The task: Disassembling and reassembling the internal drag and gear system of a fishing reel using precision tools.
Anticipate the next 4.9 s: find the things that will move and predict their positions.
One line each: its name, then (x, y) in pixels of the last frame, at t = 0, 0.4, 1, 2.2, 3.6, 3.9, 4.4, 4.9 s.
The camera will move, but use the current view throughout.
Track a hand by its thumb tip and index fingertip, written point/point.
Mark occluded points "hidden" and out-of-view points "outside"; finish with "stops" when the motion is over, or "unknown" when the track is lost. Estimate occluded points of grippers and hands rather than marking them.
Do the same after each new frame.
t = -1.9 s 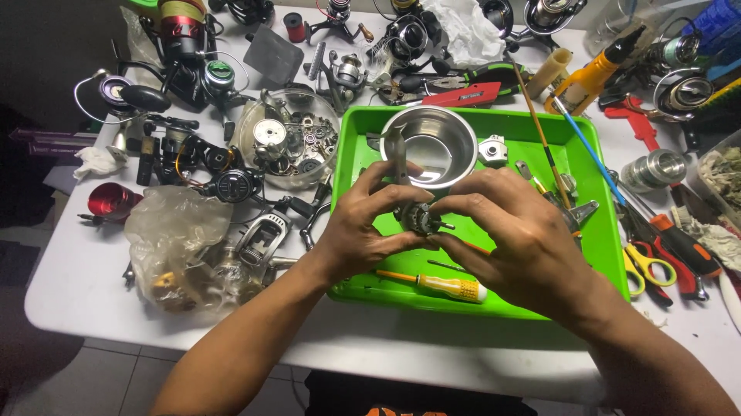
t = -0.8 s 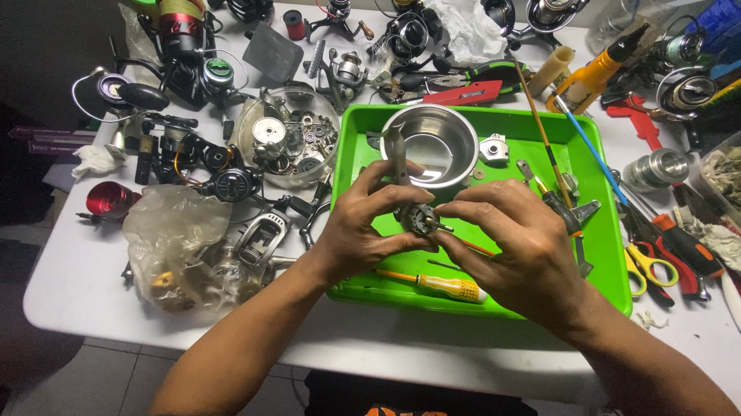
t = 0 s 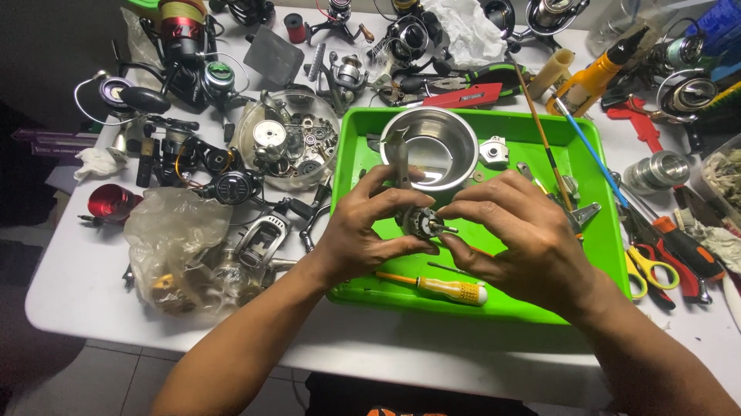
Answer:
left hand: (432, 250)/(430, 202) (430, 242)/(426, 198) (427, 231)/(419, 195) (426, 226)/(420, 190) (427, 231)/(423, 195) stops
right hand: (441, 231)/(445, 212) (438, 233)/(447, 214) (423, 225)/(445, 214) (436, 223)/(442, 201) (434, 234)/(443, 214) stops

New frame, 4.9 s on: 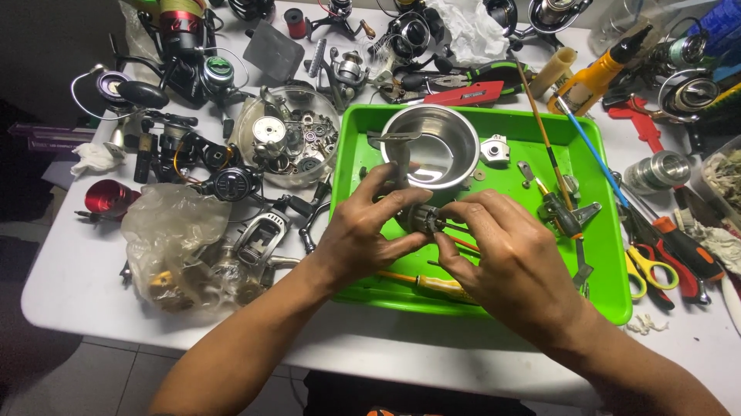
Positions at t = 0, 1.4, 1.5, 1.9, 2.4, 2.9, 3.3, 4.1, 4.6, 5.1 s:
left hand: (430, 234)/(425, 194) (427, 240)/(430, 203) (425, 243)/(430, 206) (414, 216)/(436, 203) (416, 216)/(437, 205) (419, 220)/(437, 209) (409, 232)/(428, 216) (407, 233)/(427, 220) (409, 241)/(423, 220) (433, 245)/(443, 208)
right hand: (438, 232)/(447, 212) (429, 237)/(439, 217) (426, 236)/(436, 220) (428, 237)/(434, 223) (440, 224)/(447, 215) (437, 221)/(446, 214) (428, 229)/(439, 221) (428, 233)/(437, 221) (420, 236)/(432, 222) (449, 219)/(458, 201)

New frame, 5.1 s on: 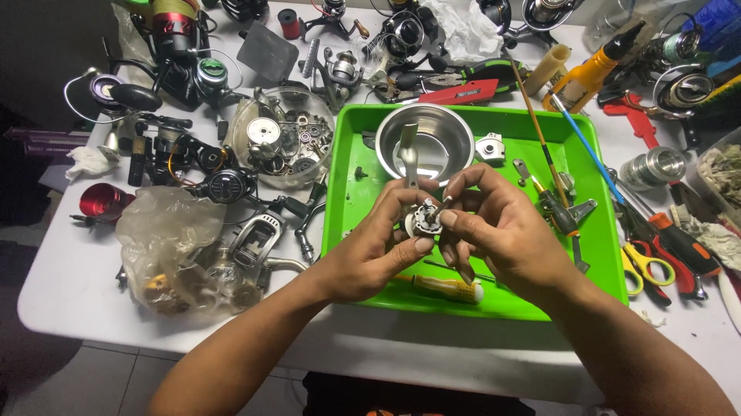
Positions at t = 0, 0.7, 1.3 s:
left hand: (427, 244)/(436, 207) (408, 237)/(422, 220) (427, 244)/(434, 210)
right hand: (442, 218)/(452, 200) (421, 232)/(430, 214) (466, 214)/(466, 212)

